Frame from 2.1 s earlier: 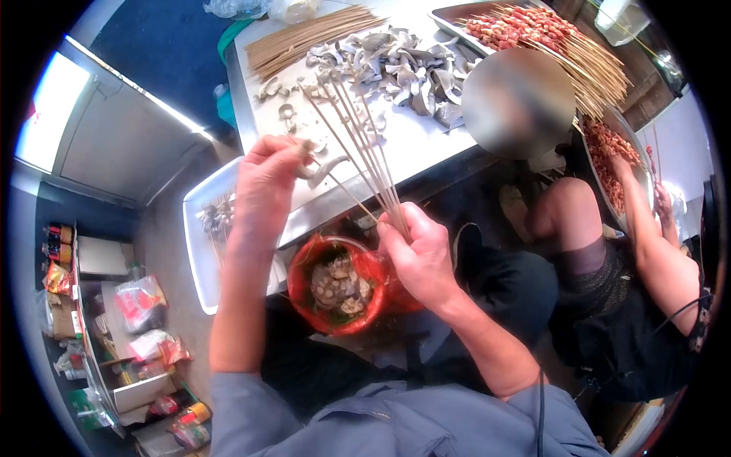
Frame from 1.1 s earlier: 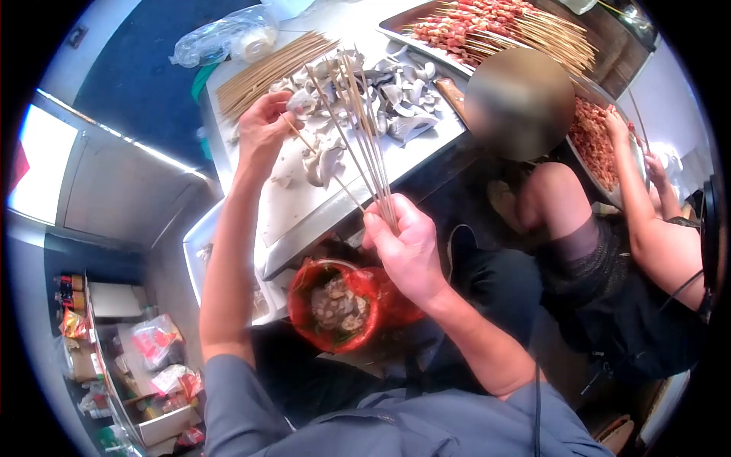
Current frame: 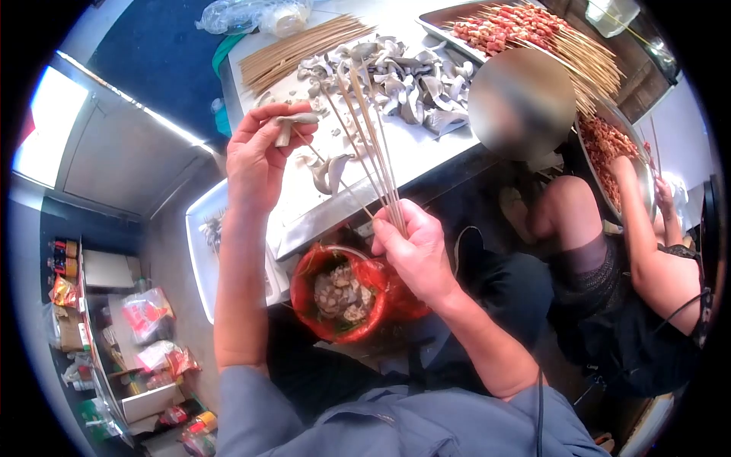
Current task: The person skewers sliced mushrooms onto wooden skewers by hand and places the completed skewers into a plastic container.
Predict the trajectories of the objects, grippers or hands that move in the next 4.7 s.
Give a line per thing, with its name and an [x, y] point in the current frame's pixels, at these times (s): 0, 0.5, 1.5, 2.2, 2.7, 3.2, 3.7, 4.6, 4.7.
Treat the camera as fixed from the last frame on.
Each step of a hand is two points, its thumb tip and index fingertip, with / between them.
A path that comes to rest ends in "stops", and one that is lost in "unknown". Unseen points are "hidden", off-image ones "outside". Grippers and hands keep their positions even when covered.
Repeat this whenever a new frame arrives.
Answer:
bundle of wooden skewers: [377, 158] [389, 150] [415, 135] [392, 151] [383, 156] [387, 157] [385, 155] [411, 143] [413, 142]
wooden skewer with mushroom slices: [333, 175] [345, 166] [369, 147] [349, 166] [339, 172] [344, 174] [342, 173] [367, 150] [365, 150]
gray mushroom slice: [294, 123] [293, 125] [355, 141] [334, 161] [325, 167] [330, 169] [327, 169] hidden hidden
gray mushroom slice: hidden hidden [342, 77] [300, 119] [292, 126] [302, 131] [295, 135] [342, 139] [339, 137]
left hand: [272, 117]/[285, 106] [268, 120]/[276, 107] [345, 75]/[341, 77] [292, 108]/[297, 105] [281, 115]/[284, 110] [294, 122]/[291, 125] [278, 123]/[288, 120] [318, 100]/[322, 95] [326, 81]/[328, 80]

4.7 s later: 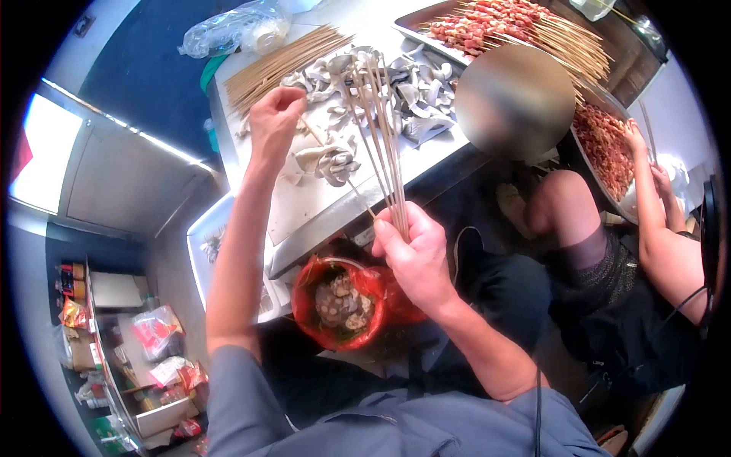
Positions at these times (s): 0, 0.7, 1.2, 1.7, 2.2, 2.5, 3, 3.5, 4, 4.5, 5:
bundle of wooden skewers: [386, 157] [387, 158] [374, 165] [362, 171] [359, 173] [371, 174] [396, 159] [397, 156] [370, 170] stops
wooden skewer with mushroom slices: [339, 169] [340, 169] [329, 180] [319, 191] [320, 192] [328, 188] [347, 166] [350, 168] [325, 182] [320, 188] [328, 189]
gray mushroom slice: [313, 159] [314, 159] [303, 172] [293, 184] [292, 185] hidden hidden hidden hidden hidden hidden
gray mushroom slice: hidden [317, 107] [291, 120] [276, 139] [280, 144] [315, 169] [330, 155] [334, 155] [308, 172] [305, 177] hidden
gray mushroom slice: hidden hidden hidden hidden hidden hidden hidden [297, 94] [290, 139] [281, 150] [312, 166]
left hand: [302, 100]/[305, 98] [315, 113]/[317, 105] [286, 129]/[286, 122] [258, 141]/[270, 128] [261, 144]/[266, 141] [297, 167]/[294, 168] [300, 116]/[303, 113] [309, 109]/[311, 105] [272, 139]/[270, 138] [269, 145]/[266, 147] [294, 162]/[287, 169]

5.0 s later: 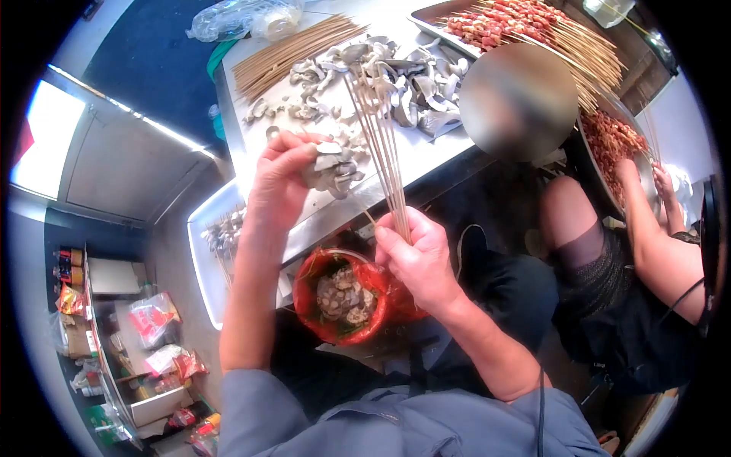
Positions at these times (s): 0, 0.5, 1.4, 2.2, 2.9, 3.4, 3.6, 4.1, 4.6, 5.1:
bundle of wooden skewers: [387, 166] [405, 150] [418, 149] [383, 168] [380, 169] [382, 167] [388, 165] [376, 165] [313, 179] [298, 197]
wooden skewer with mushroom slices: [342, 178] [354, 158] [364, 158] [334, 181] [330, 182] [331, 180] [336, 175] [340, 168] [268, 200] [240, 201]
single wooden skewer: hidden hidden hidden hidden hidden hidden hidden [347, 154] [281, 186] [263, 209]
gray mushroom slice: [326, 154] [340, 138] [349, 137] [318, 165] [314, 166] [316, 165] hidden hidden hidden hidden
gray mushroom slice: hidden hidden [308, 67] [280, 126] [293, 129] [301, 132] [310, 133] [314, 146] hidden hidden
left hand: [307, 148]/[299, 156] [299, 85]/[299, 85] [304, 63]/[313, 54] [280, 129]/[279, 116] [282, 134]/[284, 124] [289, 137]/[289, 126] [296, 145]/[295, 133] [297, 147]/[308, 147] [258, 194]/[265, 177] [241, 206]/[238, 180]
right hand: [381, 229]/[381, 237] [396, 217]/[394, 225] [405, 215]/[402, 224] [377, 232]/[378, 238] [374, 233]/[373, 239] [375, 233]/[374, 239] [379, 229]/[378, 235] [381, 219]/[384, 220] [335, 239]/[337, 243] [319, 250]/[322, 250]

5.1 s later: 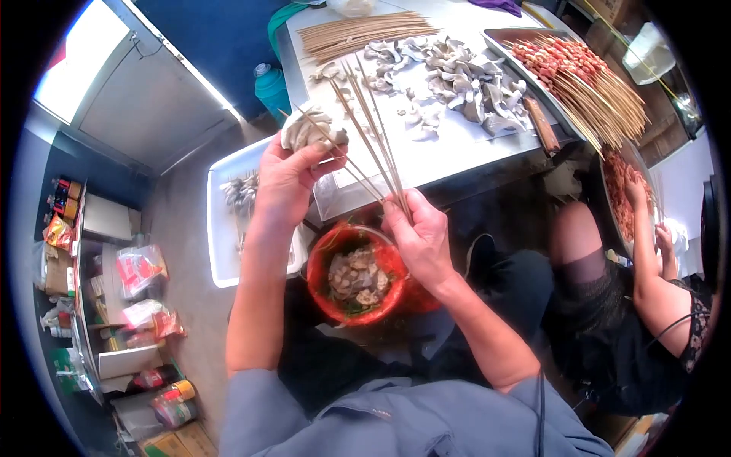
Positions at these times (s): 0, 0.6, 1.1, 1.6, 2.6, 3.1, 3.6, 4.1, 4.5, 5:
bundle of wooden skewers: [380, 151] [376, 161] [366, 168] [365, 171] [382, 157] [386, 165] [389, 161] [386, 163] [390, 168] [382, 160]
wooden skewer with mushroom slices: [321, 138] [266, 143] [272, 137] [273, 137] [294, 131] [283, 128] [288, 123] [292, 128] [315, 134] [310, 138]
single wooden skewer: [340, 153] [340, 163] [327, 180] [328, 176] [337, 164] [336, 167] [344, 161] [342, 165] [356, 173] [351, 171]
left hand: [323, 143]/[319, 120] [261, 136]/[253, 119] [267, 134]/[257, 115] [269, 131]/[260, 113] [301, 132]/[288, 102] [282, 130]/[272, 103] [285, 126]/[276, 102] [295, 129]/[283, 101] [322, 138]/[314, 108] [285, 123]/[298, 106]
right hand: [390, 205]/[388, 207] [397, 212]/[396, 215] [384, 222]/[383, 228] [386, 224]/[386, 230] [394, 214]/[391, 222] [404, 223]/[403, 231] [404, 218]/[403, 226] [402, 219]/[402, 227] [400, 224]/[398, 231] [396, 217]/[394, 223]

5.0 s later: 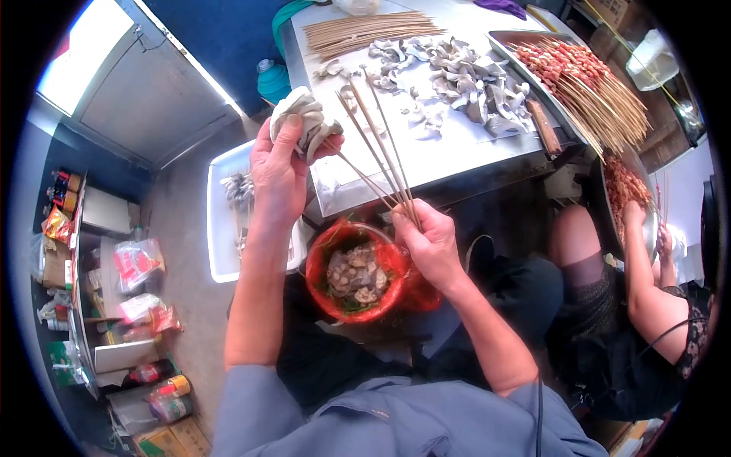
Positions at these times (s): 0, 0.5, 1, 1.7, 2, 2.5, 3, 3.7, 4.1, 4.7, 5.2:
bundle of wooden skewers: [385, 158] [390, 165] [392, 156] [380, 165] [384, 168] [393, 162] [383, 158] [378, 157] [388, 146] [419, 147] [394, 140]
wooden skewer with mushroom slices: [314, 134] [333, 148] [328, 142] [328, 151] [334, 154] [344, 148] [326, 145] [328, 146] [360, 151] [399, 189] [374, 185]
single wooden skewer: [354, 168] [365, 180] [361, 172] [357, 179] [359, 179] [368, 177] [354, 175] [356, 175] [382, 176] hidden hidden
left hand: [290, 118]/[303, 101] [319, 134]/[330, 120] [293, 120]/[304, 114] [296, 123]/[302, 120] [306, 123]/[314, 123] [314, 121]/[326, 118] [298, 118]/[307, 116] [296, 115]/[308, 116] [328, 118]/[336, 120] [377, 158]/[384, 158] [328, 136]/[364, 130]
right hand: [398, 215]/[396, 221] [403, 218]/[404, 226] [402, 215]/[400, 220] [399, 220]/[400, 227] [400, 223]/[399, 232] [402, 217]/[399, 223] [391, 216]/[388, 219] [393, 214]/[390, 217] [403, 204]/[400, 196] [409, 210]/[400, 207] [397, 216]/[389, 206]

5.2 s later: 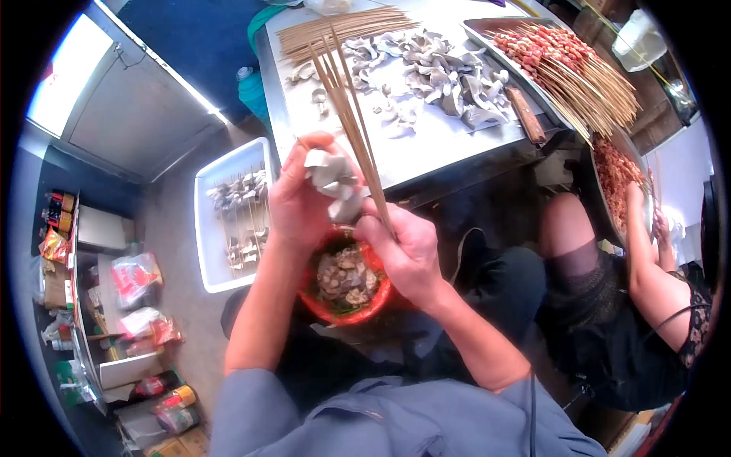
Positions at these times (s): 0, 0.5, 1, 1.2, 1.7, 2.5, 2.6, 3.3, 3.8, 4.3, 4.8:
bundle of wooden skewers: [359, 143] [290, 182] [384, 144] [361, 151] [387, 142] [306, 177] [302, 179] [294, 195] [281, 211] [283, 226] [286, 215]
wooden skewer with mushroom slices: [340, 191] [254, 211] [322, 157] [333, 167] [370, 194] [193, 198] [217, 214] [231, 245] [246, 236] [257, 231] [257, 233]
single wooden skewer: hidden [303, 226] [346, 188] [352, 191] hidden hidden hidden hidden hidden hidden hidden
left hand: [291, 146]/[327, 136] [219, 167]/[247, 152] [278, 134]/[299, 121] [300, 139]/[315, 130] [353, 166]/[362, 158] [192, 198]/[192, 180] [215, 214]/[219, 198] [230, 232]/[233, 237] [242, 208]/[245, 210] [262, 209]/[264, 212] [268, 210]/[268, 212]
right hand: [366, 221]/[358, 211] [334, 257]/[323, 240] [374, 212]/[369, 203] [369, 208]/[365, 198] [380, 207]/[375, 205] [337, 235]/[338, 237] [335, 235]/[337, 237] [326, 244]/[329, 242] [322, 252]/[326, 248] [318, 253]/[325, 253] [333, 248]/[346, 252]

